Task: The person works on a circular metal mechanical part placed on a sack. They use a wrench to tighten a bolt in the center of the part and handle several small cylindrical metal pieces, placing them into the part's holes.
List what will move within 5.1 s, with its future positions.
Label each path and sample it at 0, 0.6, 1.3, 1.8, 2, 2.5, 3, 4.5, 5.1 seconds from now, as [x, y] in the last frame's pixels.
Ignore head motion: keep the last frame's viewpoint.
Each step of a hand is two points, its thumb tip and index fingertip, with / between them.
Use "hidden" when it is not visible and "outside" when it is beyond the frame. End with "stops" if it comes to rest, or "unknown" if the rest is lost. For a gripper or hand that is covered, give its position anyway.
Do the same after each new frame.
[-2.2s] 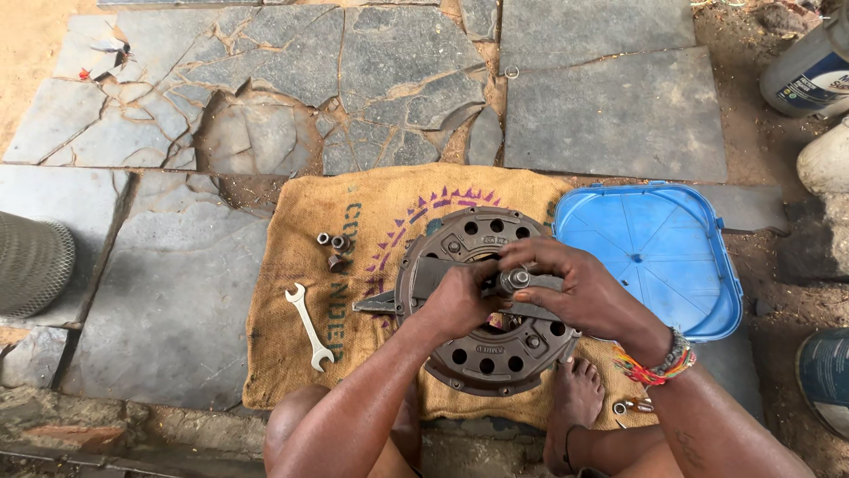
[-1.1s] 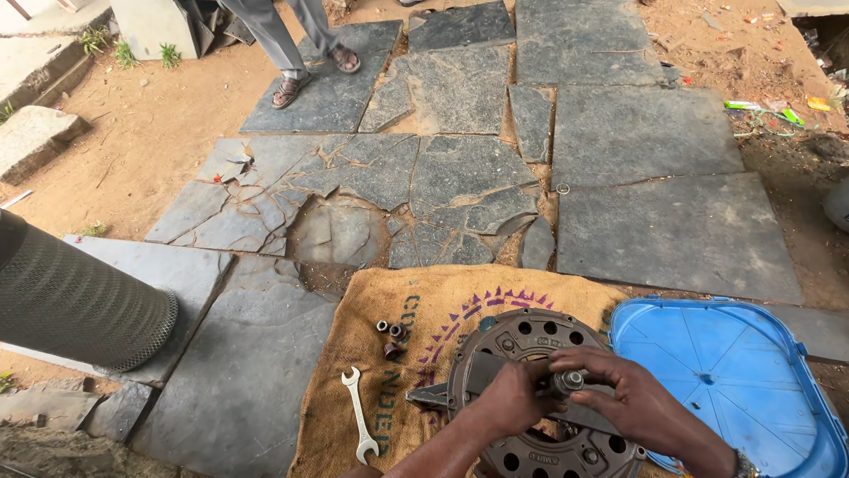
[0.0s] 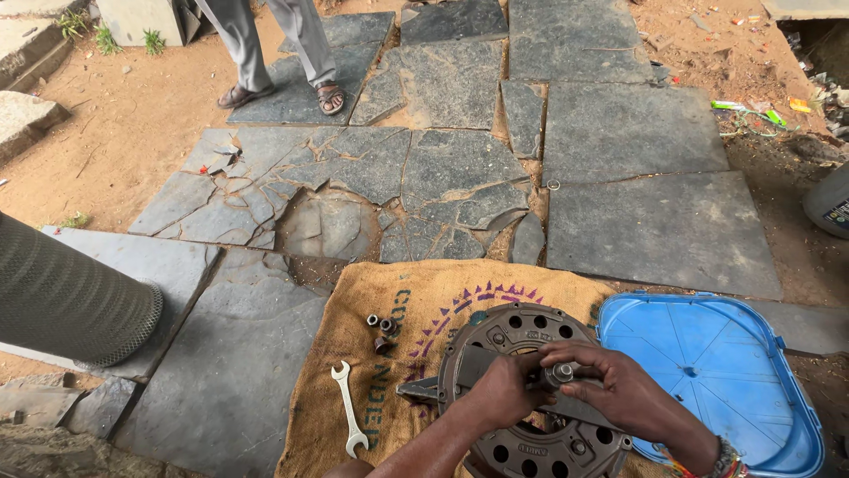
right hand: [554, 394]/[547, 361] [555, 395]/[547, 365] [552, 390]/[554, 360] [555, 392]/[558, 368] [554, 391]/[553, 367] [557, 393]/[555, 365] [564, 389]/[569, 365] [559, 399]/[549, 368] [561, 405]/[549, 373]

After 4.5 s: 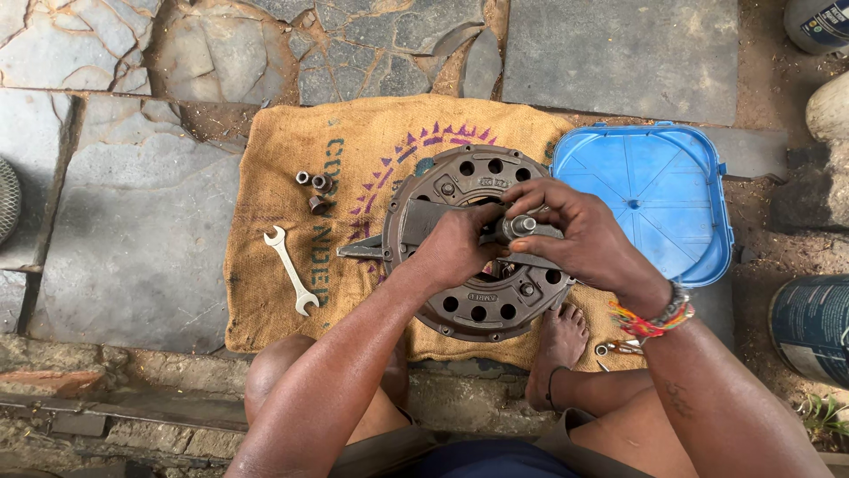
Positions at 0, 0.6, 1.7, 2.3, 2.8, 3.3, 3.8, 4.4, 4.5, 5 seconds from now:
hex nut on threaded bolt: [523, 226] [524, 230] [526, 239] [507, 243] [498, 238] [495, 258] [521, 280] stops
round metal clutch pressure plate with clamped flat bar: [480, 242] [480, 247] [490, 259] [481, 260] [473, 258] [474, 271] [499, 273] stops
left hand: [507, 252]/[507, 219] [504, 258]/[505, 227] [516, 266]/[516, 229] [509, 263]/[507, 225] [506, 261]/[499, 227] [493, 268]/[483, 212] [273, 412]/[261, 399] outside outside [319, 475]/[315, 445]
right hand: [516, 249]/[506, 217] [518, 254]/[505, 222] [532, 255]/[521, 230] [517, 250]/[514, 220] [514, 241]/[517, 213] [506, 250]/[512, 199] [622, 211]/[644, 167] [551, 307]/[561, 281] [549, 307]/[561, 282] [573, 296]/[586, 285]

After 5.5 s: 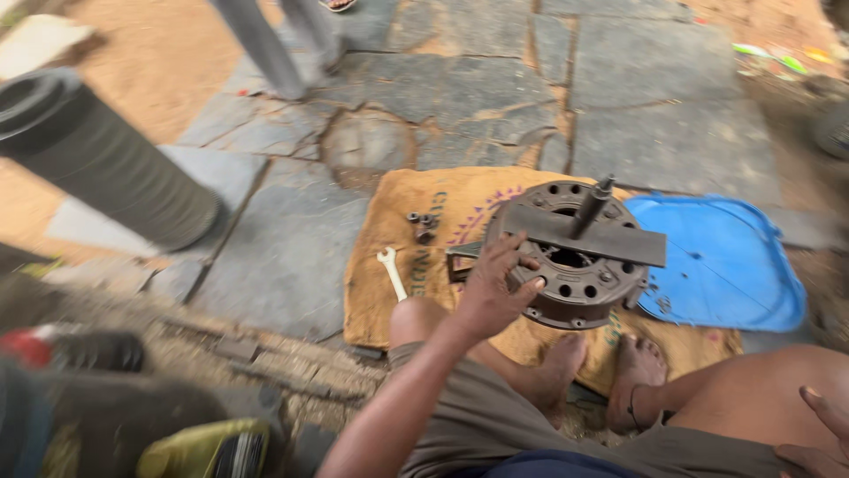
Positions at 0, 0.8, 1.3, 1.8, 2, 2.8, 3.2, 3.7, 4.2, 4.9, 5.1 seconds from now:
large silver open-end wrench: [397, 281] [397, 281] [397, 281] [397, 281] [397, 281] [397, 281] [426, 289] [424, 288] [479, 245] [711, 274] [705, 264]
left hand: [538, 288]/[530, 266] [555, 281]/[553, 267] [503, 274]/[505, 266] [455, 273]/[453, 264] [447, 279]/[443, 275] [437, 281]/[434, 281] [443, 323]/[426, 319] [449, 307]/[436, 311] [493, 278]/[491, 281] [604, 309]/[588, 274] [604, 288]/[578, 238]
right hand: [757, 412]/[767, 403] outside outside outside outside [698, 349]/[706, 324] [614, 292]/[630, 251] [614, 291]/[621, 248] [598, 285]/[605, 253] [697, 280]/[686, 305] [691, 273]/[688, 304]

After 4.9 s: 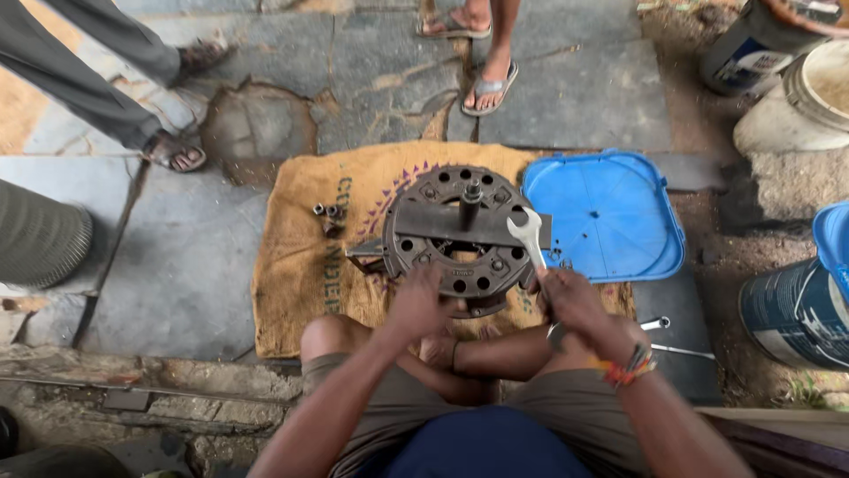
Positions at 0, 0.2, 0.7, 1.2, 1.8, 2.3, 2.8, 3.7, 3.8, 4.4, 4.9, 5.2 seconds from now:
large silver open-end wrench: [541, 272] [527, 271] [464, 279] [506, 266] [432, 266] [485, 270] [501, 281] [425, 274] [429, 278] [508, 261] [501, 267] [494, 269]
hex nut on threaded bolt: [472, 194] [472, 194] [474, 231] [480, 228] [477, 237] [485, 236] [481, 236] [473, 247] [472, 245] [479, 238] [480, 238] [469, 239]
round metal clutch pressure plate with clamped flat bar: [459, 235] [459, 235] [459, 235] [459, 235] [459, 235] [459, 235] [459, 235] [455, 251] [456, 253] [450, 252] [455, 250] [449, 255]
left hand: [460, 306]/[445, 270] [463, 281]/[437, 231] [473, 256]/[454, 226] [483, 262]/[454, 221] [480, 271]/[453, 226] [483, 268]/[454, 222] [484, 272]/[452, 223] [481, 279]/[454, 230] [480, 278]/[454, 233] [482, 273]/[452, 226] [483, 277]/[457, 241] [517, 302]/[523, 255]
right hand: [540, 269]/[532, 293] [528, 269]/[527, 299] [476, 283]/[469, 291] [505, 264]/[514, 293] [450, 276]/[437, 295] [490, 259]/[488, 288] [502, 268]/[507, 302] [424, 308]/[404, 332] [429, 311]/[411, 337] [523, 283]/[540, 311] [515, 292]/[526, 318] [510, 293]/[520, 319]

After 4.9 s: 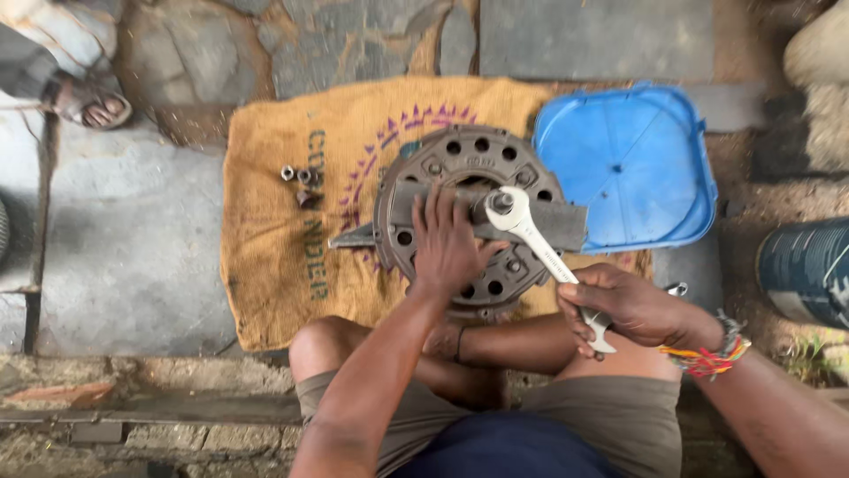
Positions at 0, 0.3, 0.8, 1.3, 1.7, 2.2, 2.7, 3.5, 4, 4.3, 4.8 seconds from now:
large silver open-end wrench: [554, 266] [547, 272] [485, 288] [581, 259] [561, 249] [488, 285] [577, 268] [492, 289] [587, 267] [557, 279] [532, 266]
hex nut on threaded bolt: [503, 203] [490, 206] [491, 205] [491, 200] [498, 202] [491, 203] [494, 212] [496, 191] [496, 191] [496, 191] [508, 179]
round metal clutch pressure plate with clamped flat bar: [470, 216] [462, 224] [471, 218] [461, 215] [466, 210] [468, 216] [458, 224] [464, 200] stops
left hand: [506, 250]/[471, 205] [547, 278]/[557, 222] [565, 247]/[571, 199] [558, 248]/[558, 198] [552, 247]/[562, 196] [556, 254]/[562, 199] [551, 255]/[554, 203] [560, 248]/[563, 194] stops
right hand: [564, 287]/[577, 319] [560, 292]/[571, 322] [500, 321]/[483, 345] [596, 275]/[616, 309] [577, 273]/[591, 298] [490, 310]/[475, 333] [587, 280]/[599, 316] [505, 315]/[483, 341] [586, 283]/[605, 285] [556, 299]/[570, 299] [525, 293]/[526, 292]

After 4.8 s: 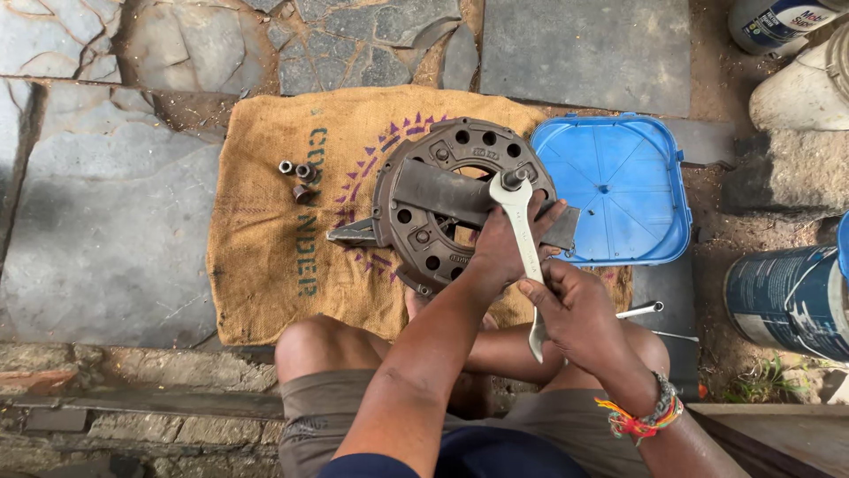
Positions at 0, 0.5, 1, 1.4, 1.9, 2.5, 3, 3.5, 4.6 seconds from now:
large silver open-end wrench: [531, 263] [539, 276] [526, 283] [484, 295] [562, 257] [545, 256] [539, 276] [507, 299] [502, 293]
hex nut on threaded bolt: [512, 181] [497, 203] [487, 212] [477, 201] [491, 204] [492, 192] [504, 212] [500, 194] [516, 227]
round metal clutch pressure plate with clamped flat bar: [468, 207] [462, 209] [458, 208] [455, 208] [460, 206] [459, 201] [462, 196] [465, 190] [472, 193]
left hand: [550, 255]/[560, 201] [549, 256]/[560, 200] [558, 238]/[552, 184] [551, 238]/[545, 186] [556, 246]/[553, 193] [558, 237]/[553, 184] [552, 236]/[559, 183] [563, 231]/[558, 176] [567, 231]/[565, 180]
right hand: [523, 289]/[524, 288] [543, 306]/[541, 328] [536, 312]/[537, 335] [506, 309]/[471, 336] [562, 276]/[575, 267] [539, 285]/[549, 280] [537, 297]/[552, 326] [502, 318]/[489, 338] [490, 312]/[479, 344]

